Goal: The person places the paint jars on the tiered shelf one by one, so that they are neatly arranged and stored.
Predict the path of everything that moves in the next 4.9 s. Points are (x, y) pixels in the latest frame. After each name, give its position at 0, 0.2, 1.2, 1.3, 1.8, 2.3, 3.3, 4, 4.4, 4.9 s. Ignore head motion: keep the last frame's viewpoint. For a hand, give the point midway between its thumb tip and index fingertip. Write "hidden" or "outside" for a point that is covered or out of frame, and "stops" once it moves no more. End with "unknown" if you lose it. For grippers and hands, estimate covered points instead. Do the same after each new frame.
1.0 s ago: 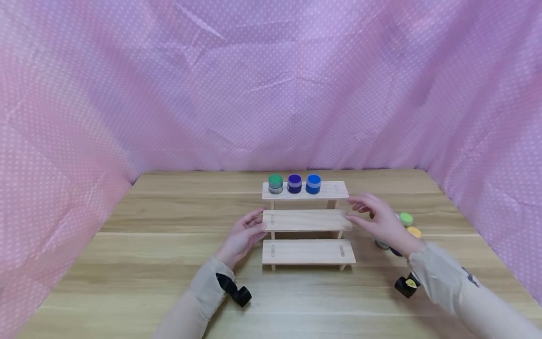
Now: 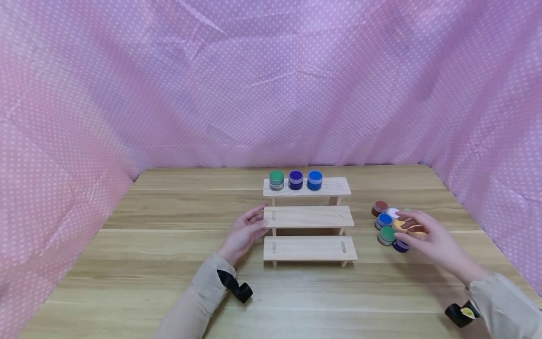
dark purple paint jar: (401, 245) (401, 245) (401, 245) (401, 245) (402, 243) (404, 245) (404, 252) (404, 252) (405, 249) (389, 235)
right hand: (398, 228) (409, 231) (413, 257) (412, 256) (403, 248) (403, 249) (405, 256) (405, 255) (405, 251) (391, 239)

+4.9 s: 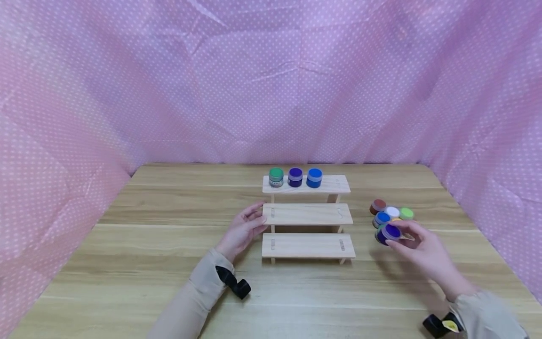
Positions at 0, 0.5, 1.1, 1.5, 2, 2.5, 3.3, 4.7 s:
dark purple paint jar: (388, 234) (371, 219) (358, 202) (352, 189) (344, 176) (339, 175) (334, 178) (333, 179)
right hand: (389, 237) (370, 219) (357, 201) (352, 187) (342, 174) (337, 173) (332, 177) (347, 189)

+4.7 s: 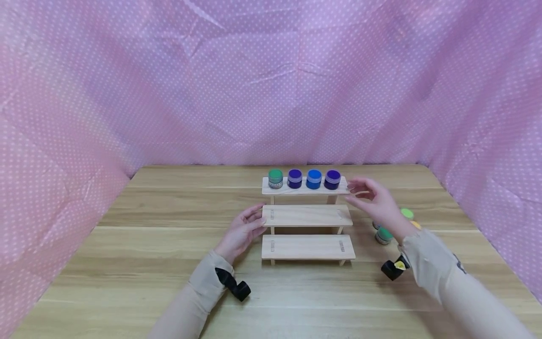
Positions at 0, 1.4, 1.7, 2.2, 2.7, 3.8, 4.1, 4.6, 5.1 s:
right hand: (346, 190) (366, 218) (381, 220) (401, 219) (411, 214) (407, 230) (410, 233) stops

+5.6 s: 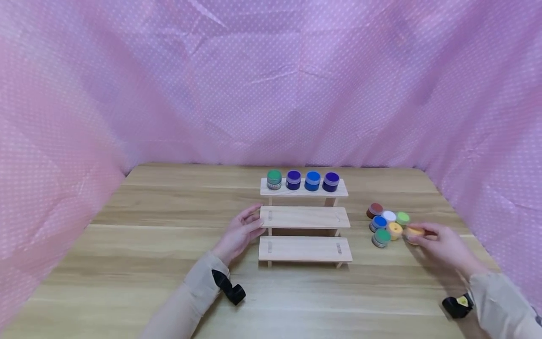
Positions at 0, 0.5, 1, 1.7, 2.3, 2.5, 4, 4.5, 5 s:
pale yellow paint jar: (413, 234) (420, 226) (405, 222) (363, 213) (327, 209) (312, 208) (274, 208) stops
right hand: (411, 234) (417, 225) (402, 222) (360, 213) (323, 207) (307, 207) (266, 210) stops

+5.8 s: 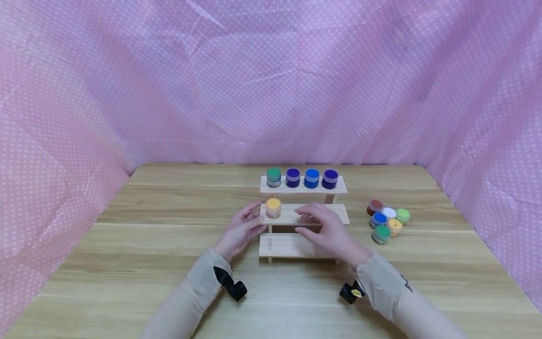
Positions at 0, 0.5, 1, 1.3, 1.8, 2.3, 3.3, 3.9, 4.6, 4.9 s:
right hand: (294, 222) (320, 225) (346, 229) (361, 231) (389, 232) (400, 229) (398, 231) (393, 232) stops

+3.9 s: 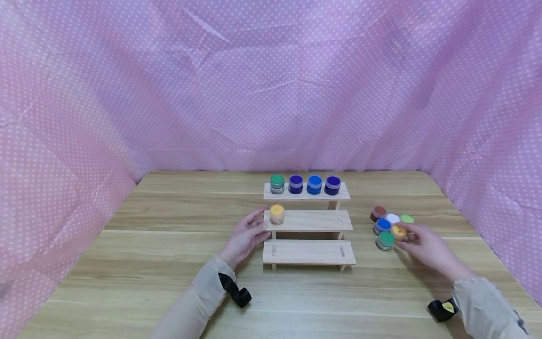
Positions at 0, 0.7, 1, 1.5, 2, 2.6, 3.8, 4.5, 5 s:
orange-yellow paint jar with marked lid: (398, 233) (398, 232) (399, 233) (403, 239) (406, 241) (406, 242) (400, 227) (376, 228) (359, 226)
right hand: (397, 238) (397, 238) (396, 239) (402, 242) (405, 245) (404, 246) (400, 229) (374, 229) (356, 225)

